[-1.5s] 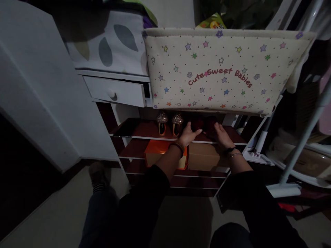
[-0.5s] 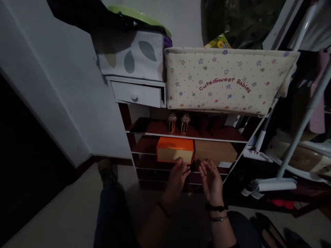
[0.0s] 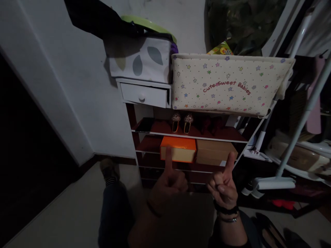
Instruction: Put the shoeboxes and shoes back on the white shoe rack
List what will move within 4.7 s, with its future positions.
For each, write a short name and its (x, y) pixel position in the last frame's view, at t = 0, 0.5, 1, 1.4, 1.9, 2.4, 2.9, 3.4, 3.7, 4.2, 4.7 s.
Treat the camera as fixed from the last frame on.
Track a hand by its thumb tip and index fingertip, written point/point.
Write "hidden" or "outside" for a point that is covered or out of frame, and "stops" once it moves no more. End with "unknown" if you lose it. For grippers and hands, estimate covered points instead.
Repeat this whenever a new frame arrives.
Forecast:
gold glitter high heel: (188, 123) (188, 123) (188, 123) (188, 123) (188, 123) (188, 123) (196, 120) (202, 120) stops
dark red high heel: (218, 126) (218, 126) (218, 126) (218, 126) (223, 129) (237, 129) stops
left hand: (180, 190)/(171, 149) (175, 195)/(174, 158) (179, 182)/(169, 189) (184, 170)/(178, 176) (162, 162)/(156, 171) (159, 162)/(154, 171) (160, 162)/(155, 171) (161, 162)/(156, 171) (159, 155)/(155, 162) (163, 145)/(164, 148) unknown
right hand: (219, 185)/(230, 154) (224, 189)/(229, 158) (209, 188)/(215, 199) (215, 143)/(212, 137) (223, 134)/(225, 121) (205, 133)/(201, 121) (192, 135)/(186, 125) (190, 150)/(181, 139) (204, 178)/(201, 172) (208, 182)/(207, 180) (208, 184)/(207, 182)

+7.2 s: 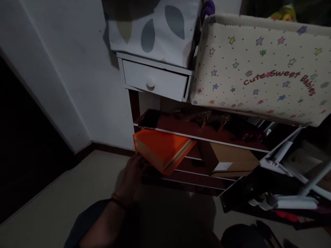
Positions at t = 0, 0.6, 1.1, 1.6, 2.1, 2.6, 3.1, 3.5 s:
right hand: (199, 207)/(200, 201) (201, 206)/(203, 200) (213, 186)/(211, 202) (263, 189)/(240, 209) (270, 192)/(245, 214) (231, 188)/(230, 180) (227, 176)/(239, 160) (217, 175)/(217, 164)

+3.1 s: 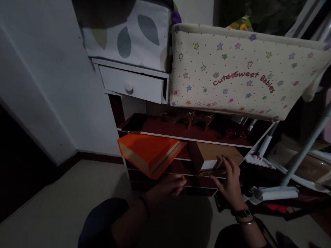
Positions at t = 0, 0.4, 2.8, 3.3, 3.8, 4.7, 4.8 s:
brown UGG shoebox: (215, 158) (215, 158) (222, 196) (221, 191) (219, 180) (211, 160) (212, 159)
left hand: (187, 180)/(182, 185) (184, 178)/(179, 183) (192, 183)/(185, 163) (192, 183)/(187, 165) (191, 181)/(190, 165) (186, 168)/(189, 157) (186, 167)/(189, 156)
right hand: (213, 174)/(223, 158) (206, 175)/(204, 163) unknown

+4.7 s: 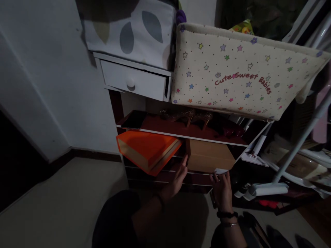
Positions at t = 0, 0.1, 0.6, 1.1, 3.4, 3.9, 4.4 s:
orange shoebox: (148, 151) (148, 151) (148, 151) (148, 151) (152, 156) (162, 153) (172, 153)
brown UGG shoebox: (209, 157) (209, 156) (212, 155) (215, 155) stops
left hand: (185, 164)/(187, 154) (185, 163)/(188, 153) (189, 160)/(191, 151) (194, 162)/(195, 152) (122, 153)/(125, 160) (137, 154)/(144, 154) (151, 152)/(156, 152)
right hand: (222, 173)/(225, 168) (225, 171)/(225, 166) (229, 168)/(225, 163) (231, 169)/(229, 163) (170, 169)/(167, 164) (179, 166)/(184, 155) (187, 169)/(191, 164)

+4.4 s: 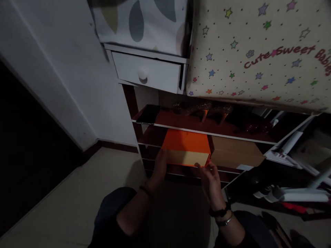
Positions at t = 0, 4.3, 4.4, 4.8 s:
gold glitter high heel: (194, 109) (183, 112) stops
gold glitter high heel: (221, 112) (222, 117) (220, 117) (213, 118)
left hand: (165, 147)/(170, 146) (187, 102)/(183, 100) (189, 104)/(186, 102) (190, 105)/(186, 104)
right hand: (203, 166)/(207, 161) (223, 110)/(222, 109) unknown

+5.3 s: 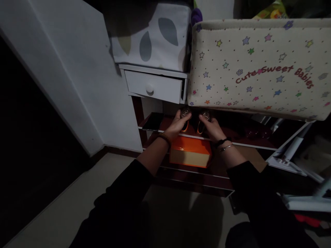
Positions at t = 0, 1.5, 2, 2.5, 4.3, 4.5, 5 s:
dark red high heel: (251, 132) (251, 132) (250, 132) (246, 130) (223, 122) stops
dark red high heel: (264, 134) hidden hidden (265, 128) hidden (245, 125) (239, 125)
left hand: (192, 113)/(188, 110) (237, 136)/(236, 127) (251, 140)/(249, 129) (247, 141)/(244, 124) (231, 122)/(220, 115) stops

